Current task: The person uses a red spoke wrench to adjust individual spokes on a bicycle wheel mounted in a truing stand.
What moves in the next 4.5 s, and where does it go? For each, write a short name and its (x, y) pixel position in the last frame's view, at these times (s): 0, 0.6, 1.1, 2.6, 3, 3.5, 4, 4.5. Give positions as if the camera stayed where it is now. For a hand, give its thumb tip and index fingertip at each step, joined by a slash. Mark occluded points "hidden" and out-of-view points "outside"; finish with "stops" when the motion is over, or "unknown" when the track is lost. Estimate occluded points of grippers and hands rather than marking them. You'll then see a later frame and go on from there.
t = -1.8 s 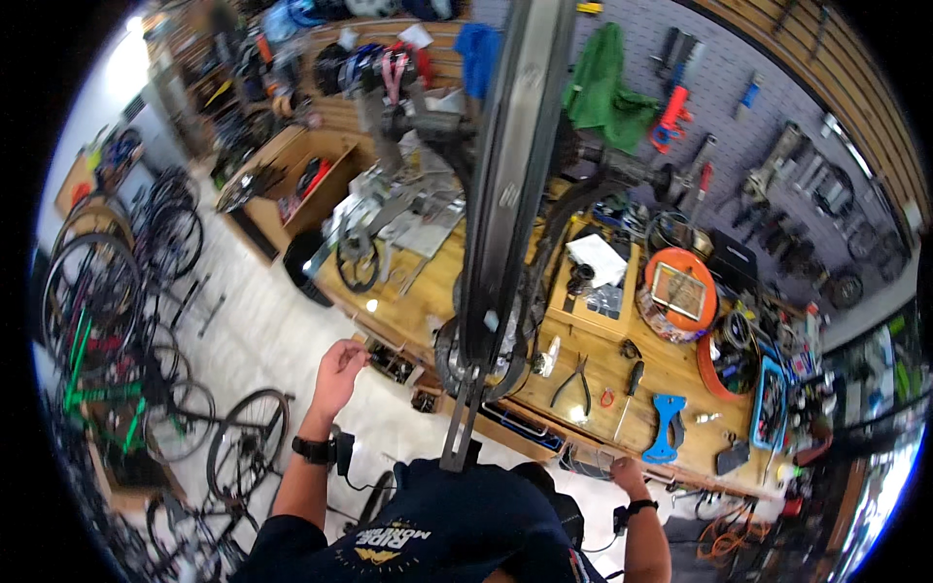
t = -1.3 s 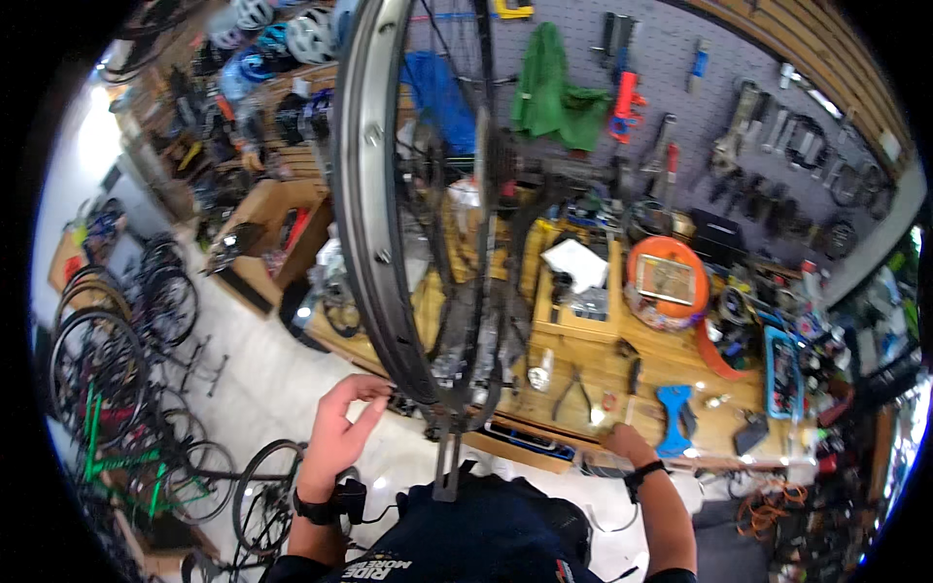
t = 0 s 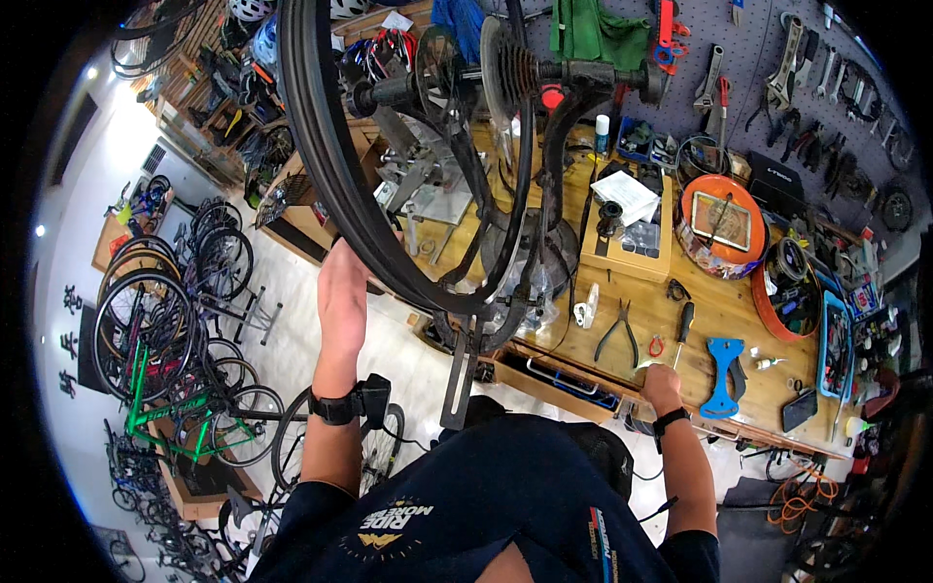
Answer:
red spoke wrench: (656, 347) (656, 347) (656, 347) hidden (662, 345) (672, 332) hidden hidden
black bicycle wheel without tire: (408, 138) (408, 143) (404, 148) (431, 113) (406, 68) (406, 68) (491, 126) (509, 131)
left hand: (354, 255)/(385, 236) (443, 306)/(446, 282) (443, 306)/(447, 284) (449, 305)/(449, 286) (452, 303)/(452, 286) (437, 254)/(455, 231) (435, 175)/(501, 208) (482, 181)/(509, 194)
right hand: (648, 387)/(652, 380) (646, 393)/(656, 378) (644, 395)/(659, 378) (652, 351)/(663, 342) (660, 342)/(666, 350) (694, 314)/(683, 316) (691, 391)/(673, 395) (693, 370)/(671, 386)

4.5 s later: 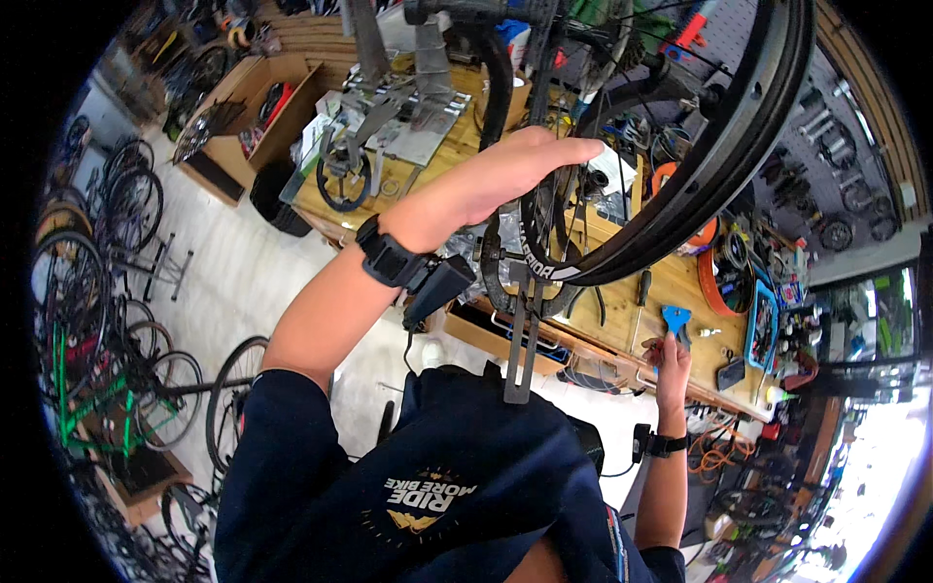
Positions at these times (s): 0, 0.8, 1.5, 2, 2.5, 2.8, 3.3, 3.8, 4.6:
red spoke wrench: hidden (637, 346) (620, 341) (624, 347) (612, 346) (615, 348) (608, 358) (604, 357) (597, 355)
black bicycle wheel without tire: (656, 117) (657, 113) (653, 112) (651, 122) (653, 167) (643, 182) (643, 140) stops
left hand: (598, 145)/(582, 158) (560, 170)/(554, 148) (563, 168)/(558, 167) (634, 113)/(669, 44) outside (536, 191)/(578, 154) (491, 387)/(468, 365) (533, 358)/(512, 385) (511, 341)/(504, 310)
right hand: (671, 335)/(649, 347) (652, 327)/(644, 332) (635, 322)/(621, 327) (641, 330)/(625, 335) (630, 331)/(614, 336) (632, 329)/(617, 333) (580, 353)/(586, 336) (538, 323)/(541, 299) (567, 342)/(564, 324)

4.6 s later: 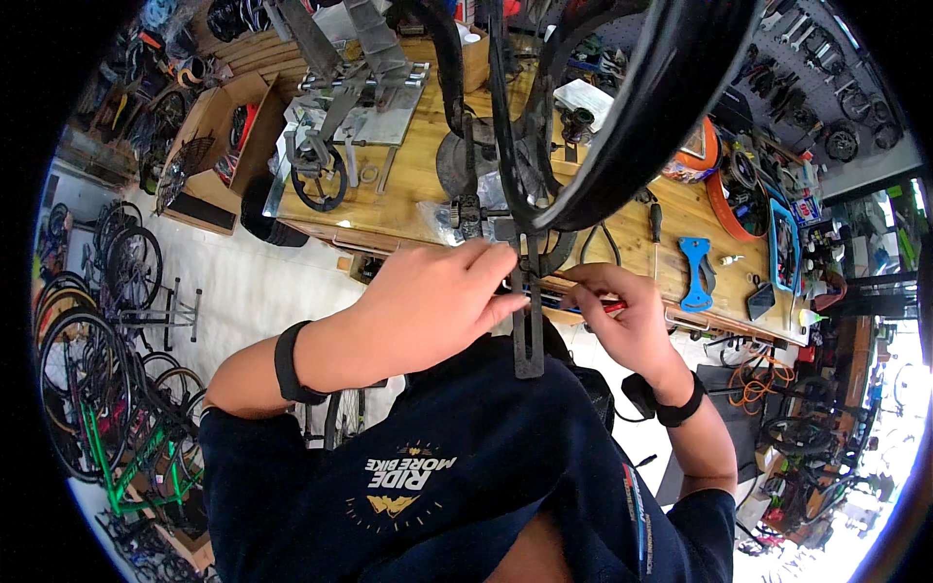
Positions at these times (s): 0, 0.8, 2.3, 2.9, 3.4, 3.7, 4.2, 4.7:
red spoke wrench: (612, 306) hidden hidden (550, 344) (549, 340) (537, 331) (545, 339) (547, 339)
black bicycle wheel without tire: (612, 95) (612, 95) (612, 95) (612, 95) (612, 95) (612, 95) (589, 53) (585, 47)
slotted metal truing stand gauge: (528, 318) (510, 328) (523, 312) (521, 310) (523, 309) stops
left hand: (509, 309)/(495, 276) (514, 281)/(492, 267) (519, 293)/(507, 245) (519, 303)/(491, 312) (520, 300)/(498, 319) (500, 235)/(488, 189) (554, 226)/(579, 146) (504, 240)/(505, 145)
right hand: (576, 297)/(569, 277) (509, 321)/(523, 347) (518, 315)/(519, 341) (519, 311)/(526, 339) (520, 309)/(527, 338) (517, 305)/(519, 326) (517, 307)/(520, 326) (518, 304)/(514, 319)

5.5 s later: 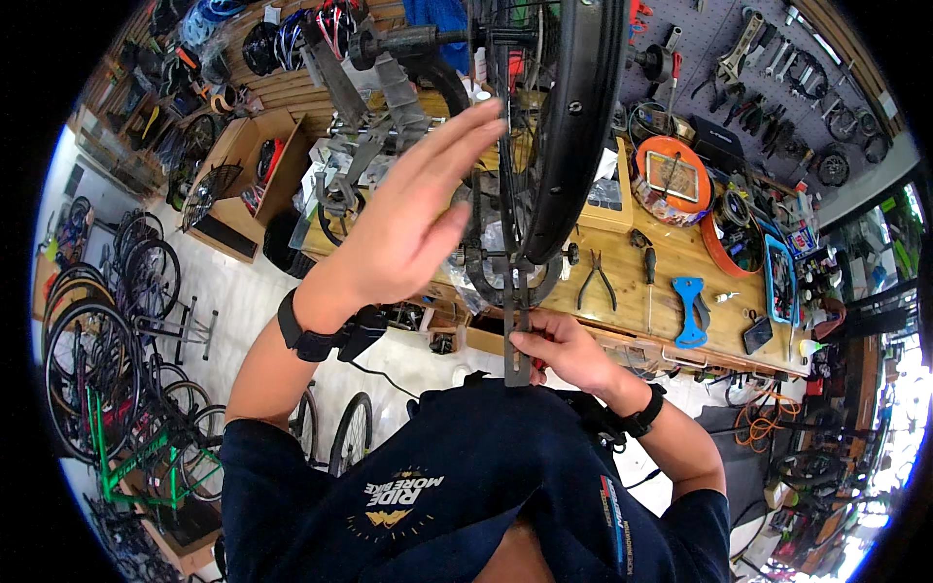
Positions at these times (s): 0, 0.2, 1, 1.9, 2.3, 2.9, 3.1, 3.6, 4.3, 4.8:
left hand: (456, 201)/(506, 126) (482, 213)/(557, 156) (455, 209)/(523, 183) (486, 320)/(485, 303) (519, 326)/(513, 353) (521, 329)/(519, 354) stops
right hand: (513, 335)/(515, 348) (514, 336)/(516, 350) (513, 336)/(519, 352) (514, 337)/(521, 354) (522, 309)/(527, 284) (525, 305)/(515, 281) (520, 307)/(511, 278) (520, 304)/(536, 298) (510, 295)/(532, 304) (519, 307)/(529, 308)

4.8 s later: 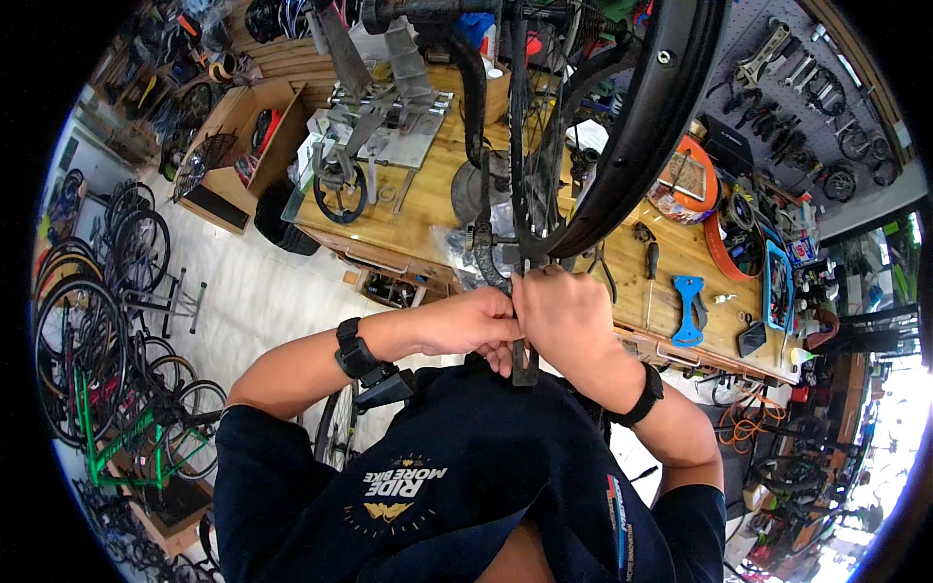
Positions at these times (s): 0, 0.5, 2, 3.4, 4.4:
red spoke wrench: hidden hidden (691, 267) (614, 264) (674, 247)
left hand: (528, 327)/(528, 349) (529, 328)/(527, 350) (529, 327)/(527, 346) (539, 352)/(537, 364) (525, 333)/(515, 345)
right hand: (526, 298)/(537, 300) (526, 288)/(537, 298) (626, 253)/(642, 200) (575, 268)/(598, 250) (602, 240)/(616, 197)

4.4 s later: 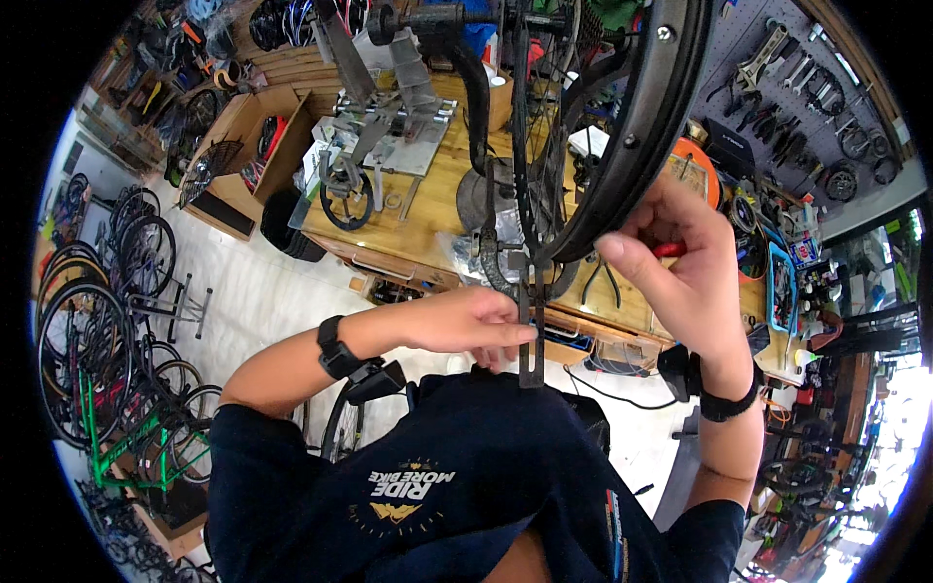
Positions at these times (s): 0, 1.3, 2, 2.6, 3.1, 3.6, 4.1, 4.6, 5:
red spoke wrench: (668, 249) (650, 240) (635, 247) (694, 241) (734, 209) (676, 253) (645, 275) (653, 279) (652, 281)
left hand: (528, 337)/(519, 349) (517, 377)/(506, 342) (536, 369)/(530, 347) (537, 380)/(527, 347) (537, 375)/(529, 347) (537, 376)/(528, 346) stops
right hand: (599, 244)/(612, 203) (589, 235)/(598, 206) (579, 243)/(585, 214) (617, 251)/(634, 189) (656, 161)/(654, 120) (591, 281)/(608, 270) (605, 273)/(617, 264) (616, 276)/(625, 265) (616, 278)/(623, 262)

